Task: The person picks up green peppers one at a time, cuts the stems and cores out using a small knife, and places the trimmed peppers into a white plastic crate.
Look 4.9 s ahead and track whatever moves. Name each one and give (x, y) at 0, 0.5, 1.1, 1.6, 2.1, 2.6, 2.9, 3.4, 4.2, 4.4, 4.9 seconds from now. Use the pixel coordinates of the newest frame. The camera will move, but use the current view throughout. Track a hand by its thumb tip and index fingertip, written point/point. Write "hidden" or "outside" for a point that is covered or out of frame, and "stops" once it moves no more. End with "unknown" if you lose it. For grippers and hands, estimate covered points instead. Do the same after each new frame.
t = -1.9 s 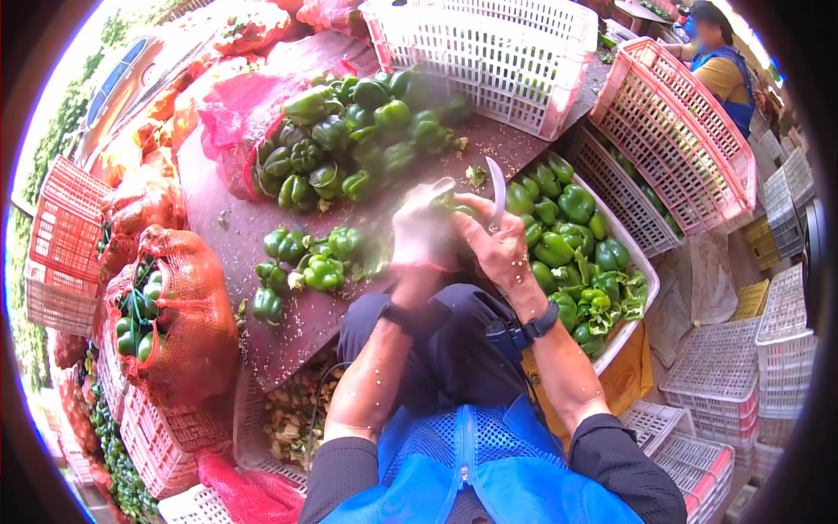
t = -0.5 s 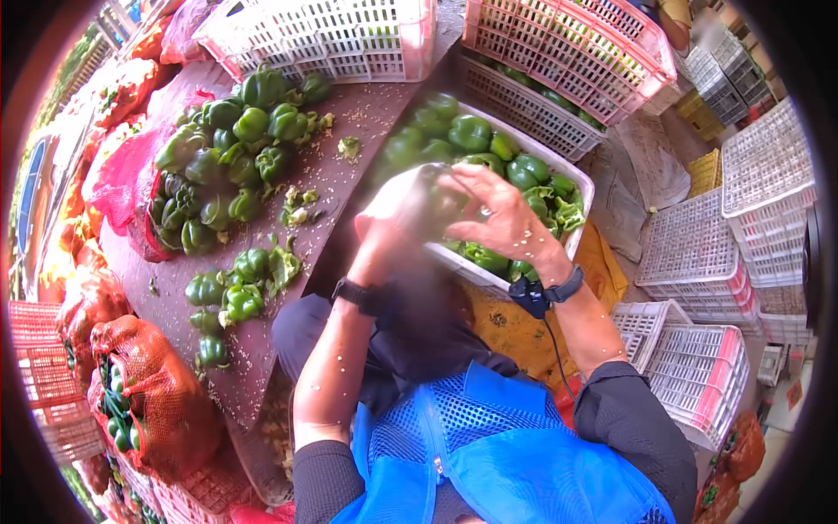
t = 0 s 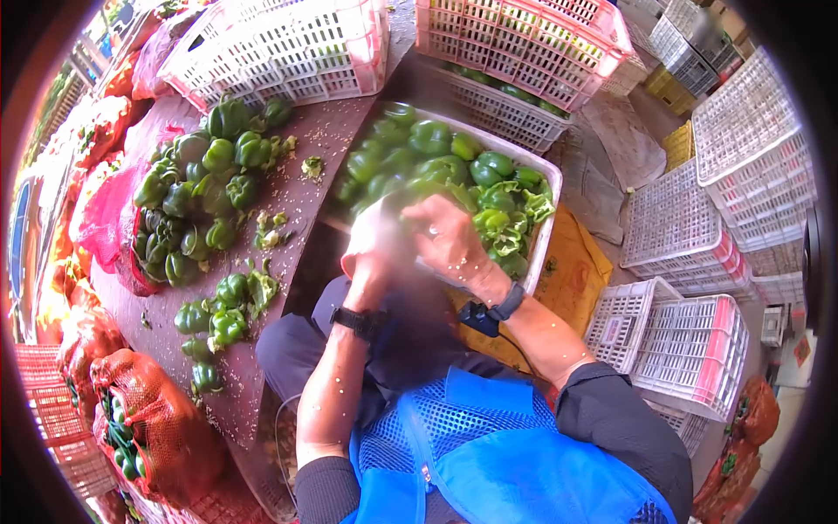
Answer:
small curved knife: hidden (531, 175) (324, 166) (273, 192) (233, 216) (264, 223) hidden hidden (353, 184) (388, 171) (559, 210)
green bell pepper: (411, 207) (449, 199) hidden hidden hidden hidden hidden hidden hidden hidden hidden
green bell pepper: (233, 290) (233, 290) (233, 290) (228, 293) (241, 253) (248, 233) (252, 222) (296, 221) (310, 227) (318, 220) (350, 207)
left hand: (408, 240)/(399, 220) (453, 210)/(445, 195) (314, 198)/(309, 193) (180, 289)/(184, 281) (231, 265)/(209, 246) (249, 237)/(232, 224) (256, 221)/(245, 212) (293, 228)/(273, 207) (324, 229)/(309, 209) (326, 232)/(311, 223) (307, 189)/(331, 183)
right hand: (415, 229)/(412, 212) (481, 190)/(491, 180) (312, 219)/(303, 190) (237, 297)/(223, 280) (236, 243)/(239, 247) (271, 232)/(285, 264) (292, 260)/(308, 270) (296, 241)/(274, 210) (321, 230)/(313, 217) (341, 215)/(336, 204) (529, 225)/(534, 215)

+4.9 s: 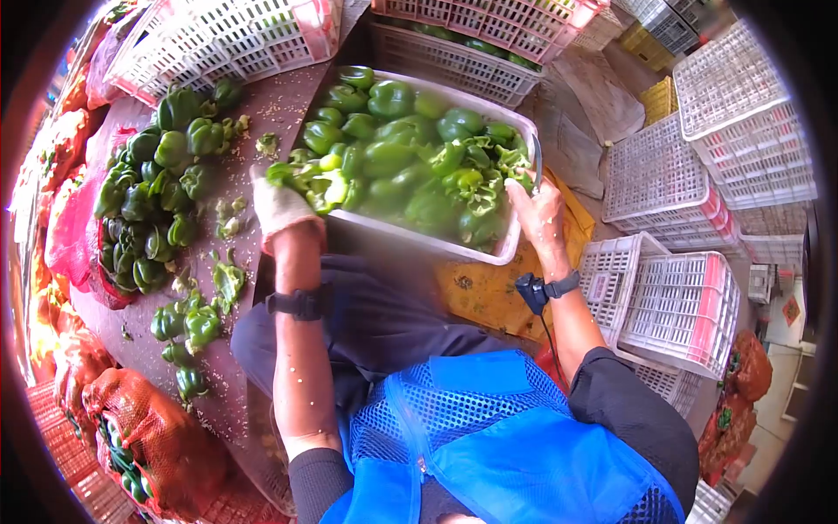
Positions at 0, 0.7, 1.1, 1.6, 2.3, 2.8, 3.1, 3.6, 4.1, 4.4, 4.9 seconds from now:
small curved knife: (537, 165) hidden hidden hidden (495, 150) (552, 178) (581, 195) (533, 190) (481, 187) (269, 174) (182, 251)
green bell pepper: (309, 181) (406, 174) (396, 167) (410, 165) (398, 141) (421, 147) hidden hidden hidden hidden hidden
green bell pepper: (202, 325) (202, 325) (202, 325) (202, 325) (202, 325) (202, 325) (202, 325) (202, 325) (192, 314) (186, 308) (182, 300)
left hand: (260, 168)/(285, 159) (398, 203)/(389, 175) (404, 196)/(387, 183) (420, 177)/(409, 160) (396, 148)/(382, 127) (422, 149)/(407, 130) (511, 221)/(496, 228) (460, 176)/(461, 167) (174, 317)/(165, 293) (205, 320)/(198, 320) (171, 307)/(163, 290)
right hand: (505, 183)/(510, 172) (426, 204)/(417, 177) (415, 194)/(409, 179) (422, 181)/(418, 167) (479, 172)/(481, 154) (510, 213)/(508, 194) (549, 207)/(550, 194) (489, 238)/(487, 221) (468, 221)/(462, 206) (285, 210)/(274, 193) (190, 280)/(190, 262)

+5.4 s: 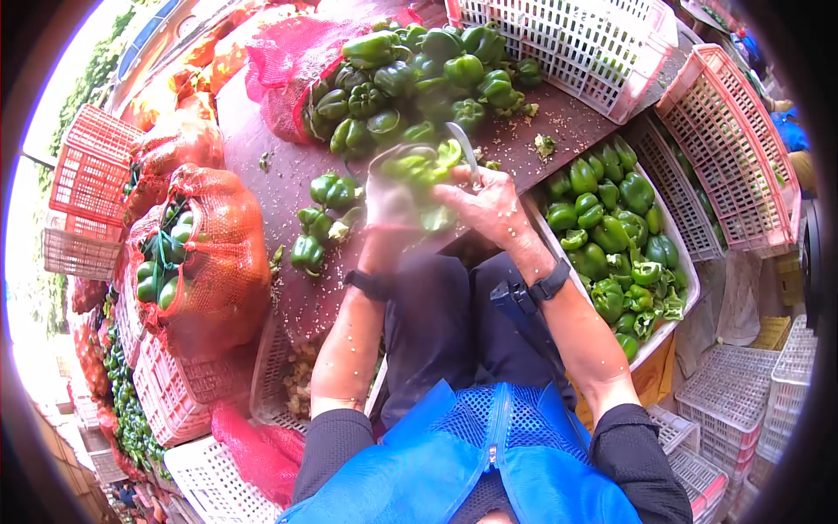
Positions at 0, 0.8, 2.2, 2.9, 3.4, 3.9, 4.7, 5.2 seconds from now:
small curved knife: (466, 153) (458, 167) (483, 136) (549, 171) (589, 196) (708, 346) hidden hidden
green bell pepper: (419, 170) (425, 186) (374, 196) (342, 214) (404, 177) (672, 236) hidden hidden
green pepper piece: (430, 214) (430, 214) (430, 214) (419, 218) (552, 219) (679, 329) (678, 285) hidden
left hand: (423, 166)/(429, 146) (440, 204)/(437, 168) (375, 204)/(377, 193) (334, 205)/(339, 208) (382, 135)/(404, 151) (660, 240)/(674, 230) (598, 190)/(595, 155) (277, 245)/(281, 239)
right hand: (441, 193)/(444, 180) (433, 203)/(430, 200) (439, 176)/(443, 172) (440, 214)/(429, 206) (573, 235)/(567, 217) (687, 339)/(694, 329) (670, 296)/(676, 291) (668, 282)/(673, 280)

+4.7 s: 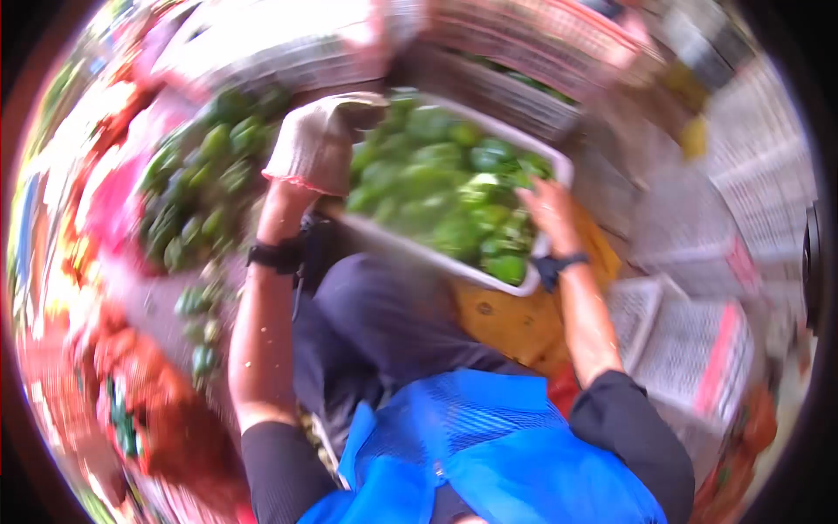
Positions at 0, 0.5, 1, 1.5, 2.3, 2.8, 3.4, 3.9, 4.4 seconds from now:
small curved knife: hidden hidden hidden (264, 217) (314, 231) (342, 238) (354, 169) (441, 144) (551, 142)
green bell pepper: (204, 360) (204, 360) (203, 356) (256, 252) (299, 199) (304, 196) (331, 183) (380, 177) (379, 156)
left hand: (329, 172)/(327, 138) (179, 368)/(179, 362) (186, 355)/(192, 348) (243, 261)/(243, 231) (269, 203)/(277, 181) (310, 233)/(309, 210) (345, 201)/(328, 173) (393, 184)/(380, 167) (357, 140)/(387, 143)
right hand: (523, 191)/(531, 180) (531, 174)/(538, 169) (465, 183)/(468, 167) (260, 290)/(245, 238) (321, 227)/(332, 237) (343, 251)/(353, 247) (329, 202)/(337, 168) (399, 177)/(393, 166) (520, 161)/(533, 145)

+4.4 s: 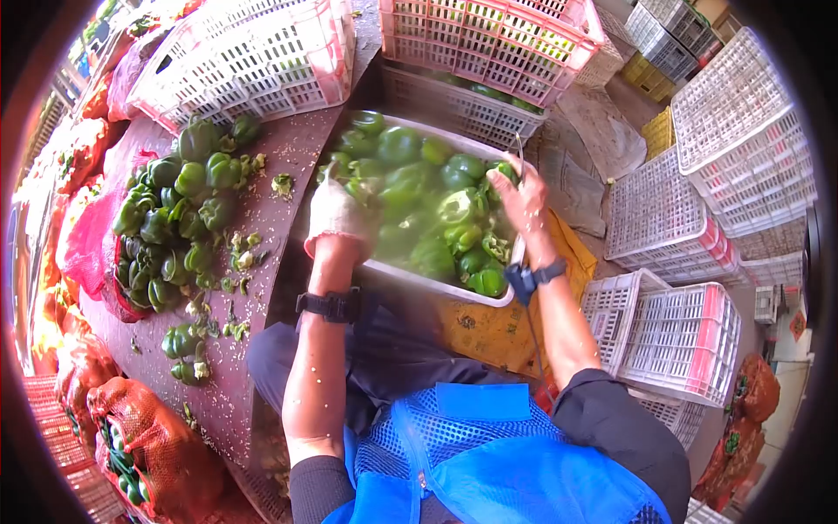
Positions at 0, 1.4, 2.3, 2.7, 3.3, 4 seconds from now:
small curved knife: (520, 155) (523, 164) (238, 197) (215, 237) hidden hidden
green bell pepper: (179, 341) (179, 341) (182, 336) (163, 326) (206, 289) (211, 268)
left hand: (329, 169)/(358, 170) (467, 191)/(456, 176) (169, 337)/(170, 341) (156, 328)/(155, 320) (214, 300)/(194, 274) (206, 266)/(198, 264)
right hand: (490, 176)/(502, 159) (484, 190)/(488, 181) (246, 230)/(240, 213) (222, 274)/(219, 258) (217, 297)/(185, 274) (220, 279)/(247, 289)

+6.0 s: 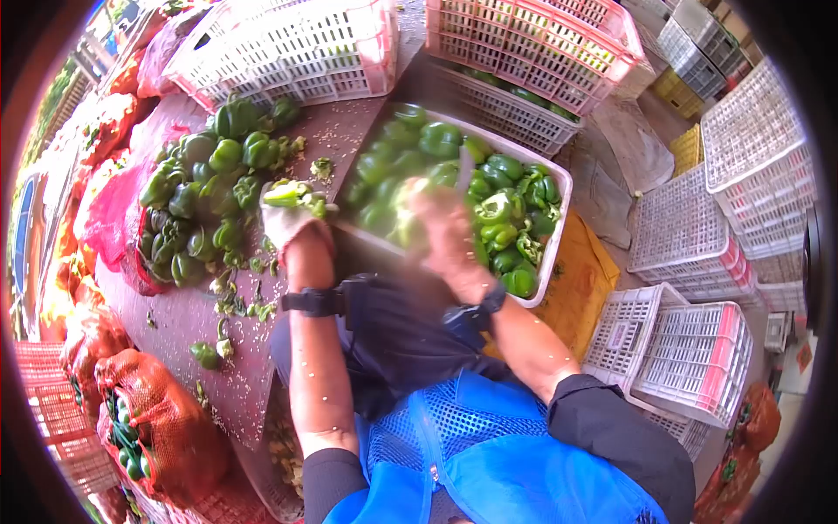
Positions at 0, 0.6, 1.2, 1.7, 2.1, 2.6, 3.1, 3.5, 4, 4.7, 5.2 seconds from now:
small curved knife: (463, 173) (501, 135) (480, 119) (412, 158) (443, 145) (502, 134) (513, 139) (311, 146) (246, 222) (212, 337) (216, 299)
green bell pepper: (296, 199) (314, 199) (381, 181) (409, 187) (420, 169) (433, 158) hidden hidden hidden hidden hidden
small green bell pepper: (206, 355) (206, 355) (206, 355) (206, 355) (206, 355) (206, 355) (206, 355) (206, 355) (201, 349) (212, 339) (233, 316)
left hand: (273, 186)/(290, 179) (286, 183)/(302, 173) (379, 192)/(373, 151) (416, 204)/(413, 178) (424, 188)/(418, 171) (445, 160)/(438, 156) (449, 170)/(454, 147) (328, 180)/(327, 174) (201, 336)/(196, 334) (173, 342)/(183, 327) (182, 311)/(201, 296)
right hand: (417, 195)/(413, 184) (500, 155)/(502, 138) (463, 159)/(464, 131) (415, 187)/(408, 170) (429, 173)/(422, 153) (473, 159)/(482, 143) (478, 165)/(484, 146) (323, 188)/(315, 175) (259, 260)/(251, 247) (222, 345)/(237, 352) (223, 327)/(221, 309)

